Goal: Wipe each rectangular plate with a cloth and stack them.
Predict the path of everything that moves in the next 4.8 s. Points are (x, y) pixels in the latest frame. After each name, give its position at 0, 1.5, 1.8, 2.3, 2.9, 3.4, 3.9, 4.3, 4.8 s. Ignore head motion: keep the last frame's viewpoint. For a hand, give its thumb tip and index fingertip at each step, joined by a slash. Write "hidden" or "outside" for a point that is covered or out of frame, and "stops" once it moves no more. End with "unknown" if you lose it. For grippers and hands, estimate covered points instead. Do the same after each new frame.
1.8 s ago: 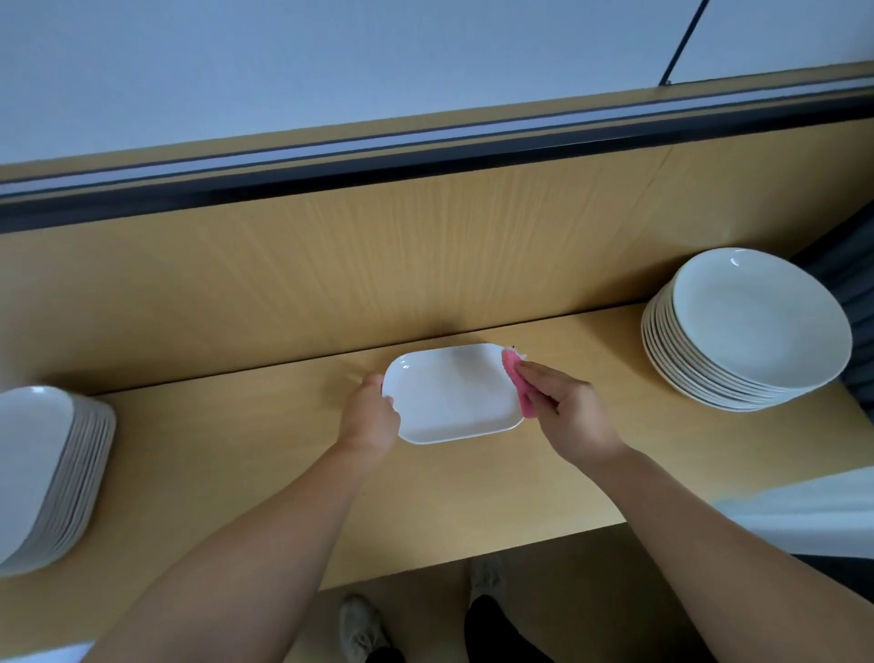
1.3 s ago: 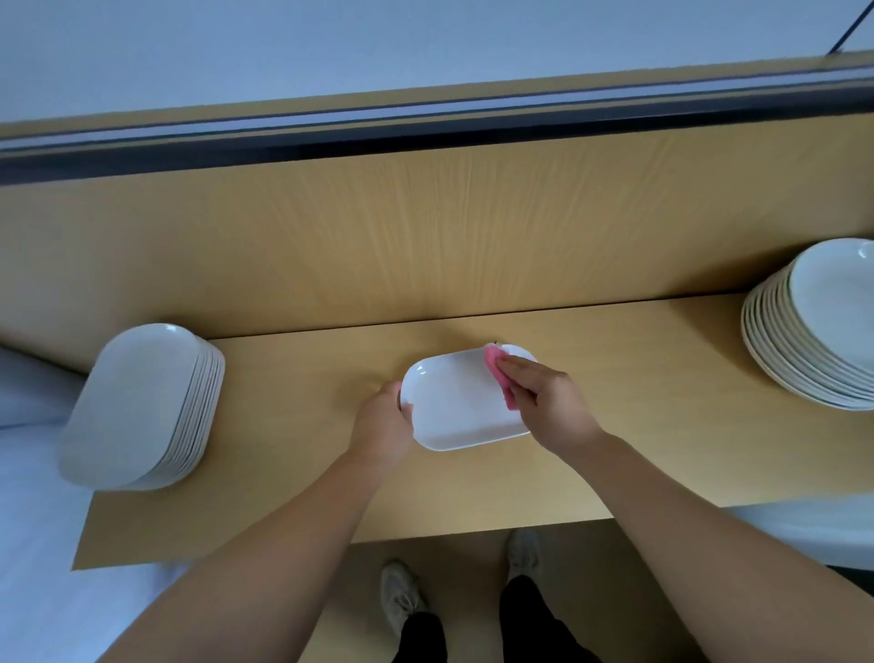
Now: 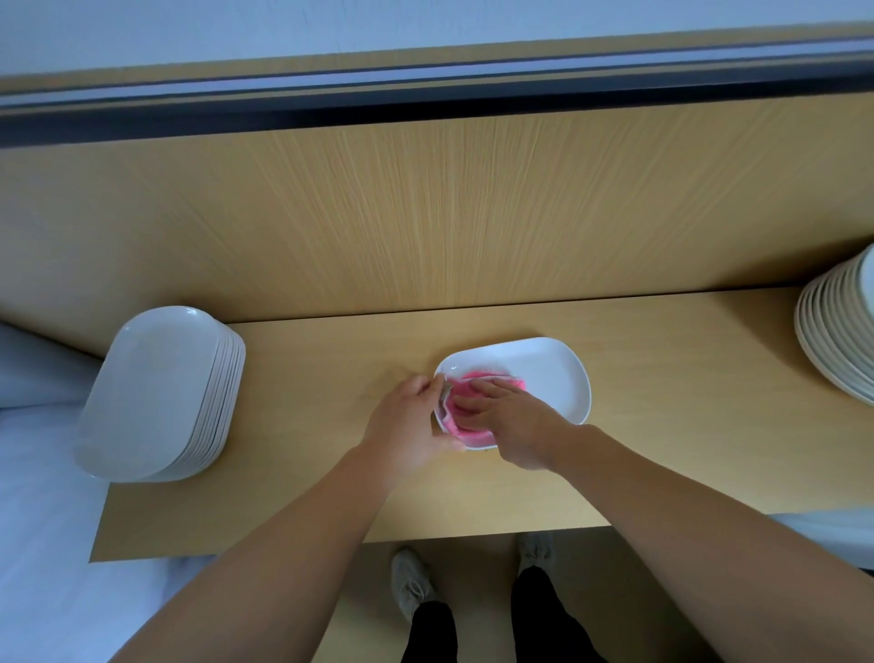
white rectangular plate: (516, 390) (515, 403) (516, 397) (523, 395) (521, 395) (537, 360) (536, 385) (518, 380) (503, 378)
pink cloth: (474, 406) (530, 362) (561, 363) (560, 407) (607, 409) (629, 364) (617, 352) (539, 347) (501, 333)
left hand: (468, 441)/(440, 368) (485, 446)/(478, 386) (486, 446)/(476, 390) (491, 439)/(482, 385) (476, 437)/(489, 404) (476, 382)/(482, 387) (482, 358)/(484, 356) (476, 368)/(463, 358) (463, 379)/(463, 348)
right hand: (495, 426)/(443, 413) (555, 390)/(511, 376) (575, 390)/(533, 358) (584, 435)/(553, 423) (628, 418)/(589, 396) (656, 390)/(613, 363) (642, 377)/(602, 327) (568, 385)/(527, 351) (507, 369)/(463, 323)

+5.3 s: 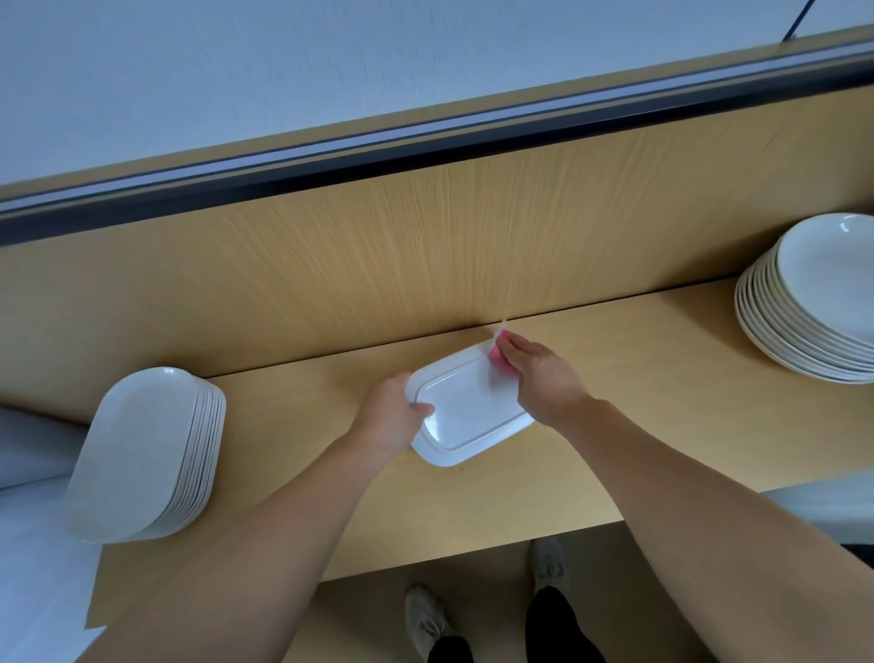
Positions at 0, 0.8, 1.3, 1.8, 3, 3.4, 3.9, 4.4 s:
white rectangular plate: (471, 401) (470, 390) (472, 399) (469, 388) (171, 410) (168, 424) (164, 430) (164, 430)
pink cloth: (501, 351) (473, 424) (493, 381) (517, 351) (232, 391) (256, 404) (349, 390) (782, 373)
left hand: (428, 403)/(425, 389) (421, 389)/(411, 388) (425, 402)/(428, 406) (434, 395)/(430, 401) (85, 500)/(101, 494) (133, 515)/(147, 507) (224, 442)/(217, 467) (569, 370)/(559, 362)
right hand: (525, 376)/(495, 336) (491, 502)/(452, 451) (502, 406)/(464, 387) (537, 358)/(524, 368) (268, 385)/(222, 394) (285, 403)/(241, 406) (385, 393)/(333, 407) (802, 390)/(783, 395)

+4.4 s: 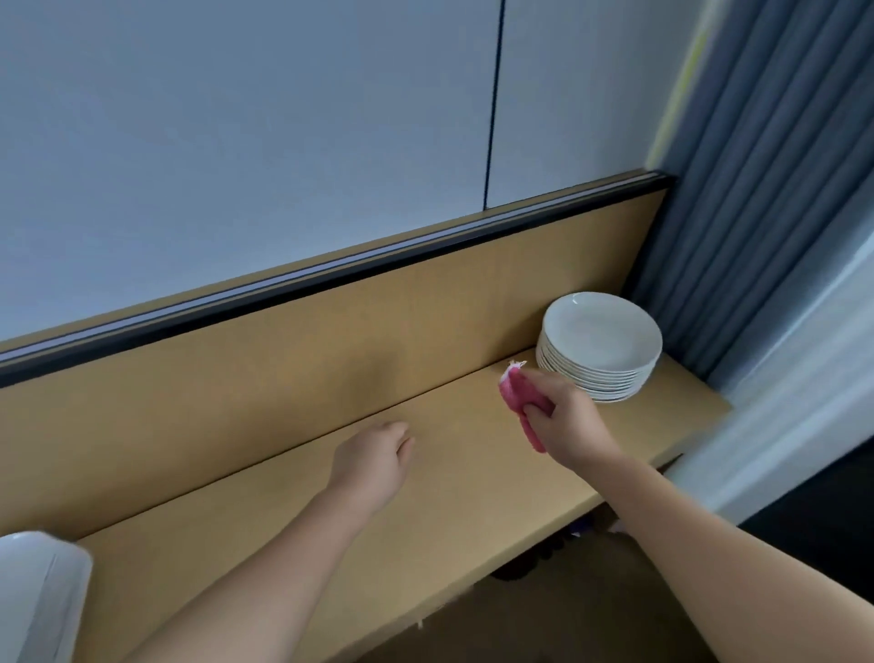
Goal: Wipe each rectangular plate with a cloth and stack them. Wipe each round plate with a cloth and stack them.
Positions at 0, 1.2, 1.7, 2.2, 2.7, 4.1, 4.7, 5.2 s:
pink cloth: (520, 396) (670, 325) (670, 323) (666, 330) (673, 295) (468, 438) (420, 427) (393, 460)
white round plate: (602, 332) (596, 338) (598, 336) (599, 336) (592, 330) (428, 473) stops
left hand: (408, 432)/(405, 429) (567, 340)/(553, 330) (559, 341)/(552, 321) (565, 341)/(571, 327) (545, 344)/(548, 331) (365, 500)/(372, 483) (359, 494)/(387, 472) (364, 481)/(380, 484)
right hand: (537, 405)/(521, 409) (663, 314)/(648, 316) (663, 314)/(650, 311) (669, 319)/(659, 317) (672, 280)/(657, 281) (479, 435)/(463, 435) (415, 470)/(412, 427) (408, 488)/(378, 475)

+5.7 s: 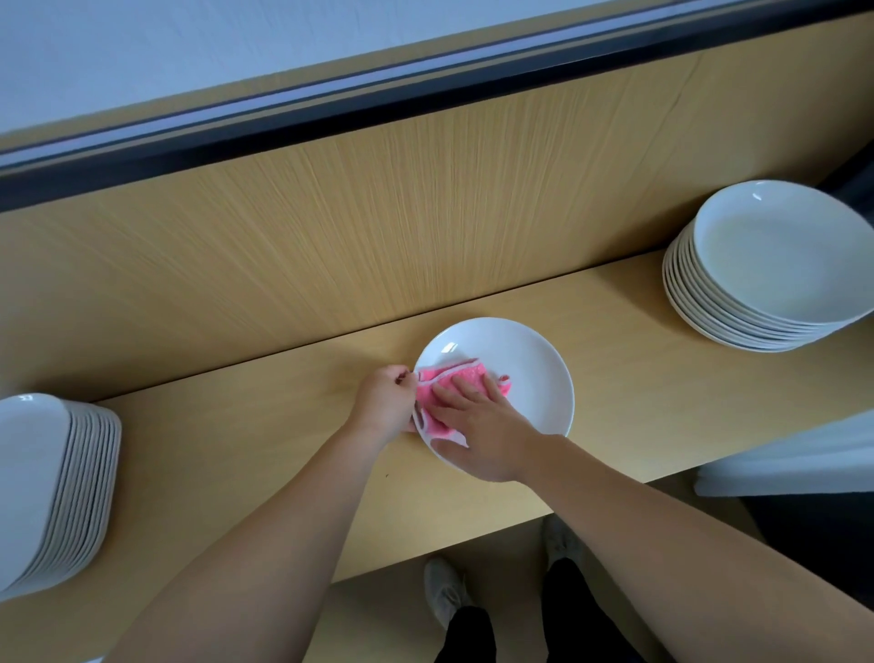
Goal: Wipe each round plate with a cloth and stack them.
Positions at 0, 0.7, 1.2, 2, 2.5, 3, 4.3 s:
pink cloth: (451, 392) (512, 428) (528, 401) (527, 377) (540, 432) (602, 423) (628, 333)
left hand: (411, 377)/(423, 385) (410, 381)/(413, 372) (440, 415)/(453, 386) (484, 469)/(454, 386) (485, 469)/(453, 391) (505, 474)/(485, 411) (457, 368)/(456, 356)
right hand: (433, 435)/(421, 402) (505, 459)/(495, 466) (540, 425)/(526, 421) (527, 404)/(511, 358) (566, 462)/(538, 441) (611, 425)/(594, 446) (630, 344)/(659, 370)

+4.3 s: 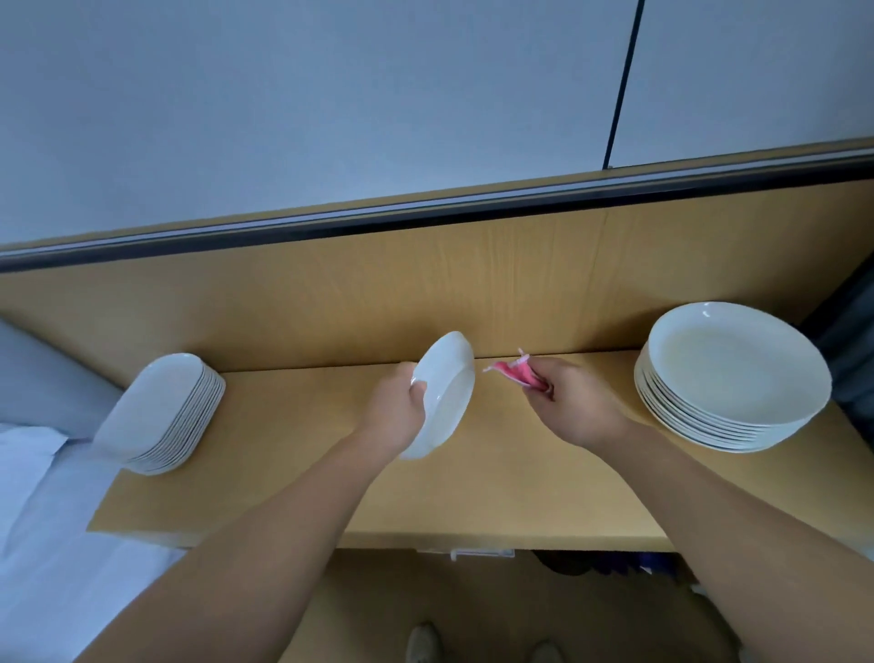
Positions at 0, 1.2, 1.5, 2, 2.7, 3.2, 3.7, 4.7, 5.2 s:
pink cloth: (523, 373) (384, 392) (347, 370) (350, 375) (411, 384) (424, 399) (414, 422) (392, 382) (406, 423)
white round plate: (440, 394) (402, 427) (407, 428) (409, 432) (408, 434) (409, 433) (412, 424) stops
left hand: (415, 377)/(422, 374) (338, 418)/(345, 394) (342, 418)/(347, 399) (343, 417)/(345, 398) (344, 426)/(342, 411) (348, 416)/(348, 415) (351, 406)/(349, 407) (357, 406)/(357, 405) (358, 411)/(358, 410)
right hand: (534, 386)/(530, 397) (380, 424)/(391, 380) (371, 385)/(355, 368) (372, 382)/(346, 362) (419, 396)/(410, 370) (434, 423)/(425, 386) (402, 459)/(421, 412) (411, 399)/(391, 369) (418, 444)/(407, 432)

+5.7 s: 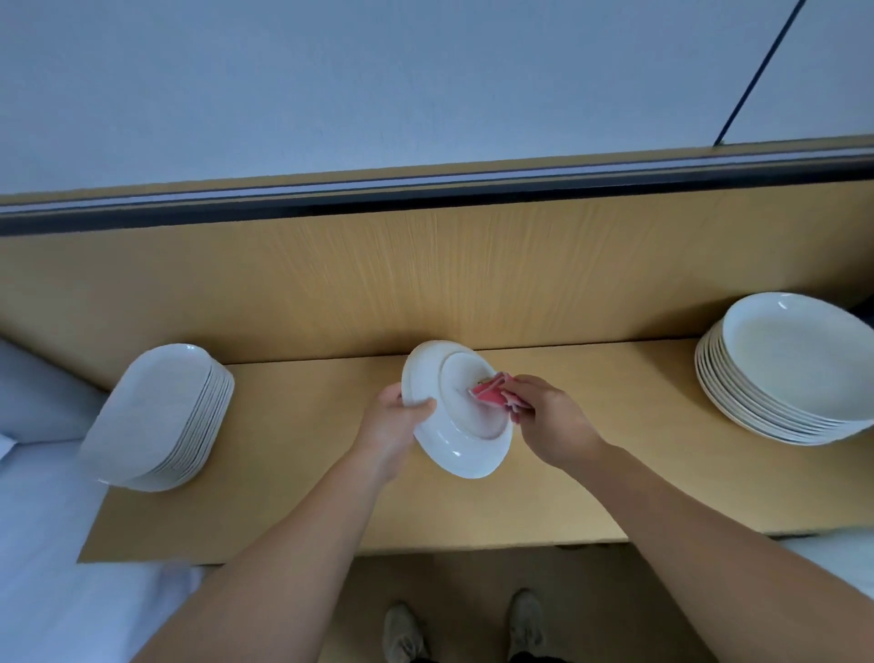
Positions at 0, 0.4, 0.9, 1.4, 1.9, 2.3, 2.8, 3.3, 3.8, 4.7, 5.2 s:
pink cloth: (498, 394) (505, 376) (460, 382) (413, 394) (439, 408) (578, 397) outside outside outside (690, 333) (525, 381)
white round plate: (457, 409) (421, 380) (325, 404) (311, 416) (319, 423) (292, 427) stops
white round plate: (804, 355) (804, 355) (804, 355) (804, 355) (804, 355) (804, 355) (804, 355) (797, 357) (789, 352) (567, 383) (491, 432)
left hand: (438, 405)/(440, 393) (427, 401)/(419, 376) (327, 449)/(332, 412) (294, 469)/(313, 432) (308, 485)/(334, 463) (466, 408)/(465, 393) (706, 349)/(688, 353) (728, 341)/(716, 338) (720, 330)/(710, 315) (492, 374)/(493, 373) (426, 431)/(427, 429)
right hand: (525, 404)/(504, 405) (532, 387)/(491, 380) (482, 392)/(445, 377) (436, 404)/(401, 396) (460, 420)/(428, 412) (596, 415)/(564, 397) outside/(865, 357) outside outside (698, 340)/(671, 304) (547, 393)/(513, 378)

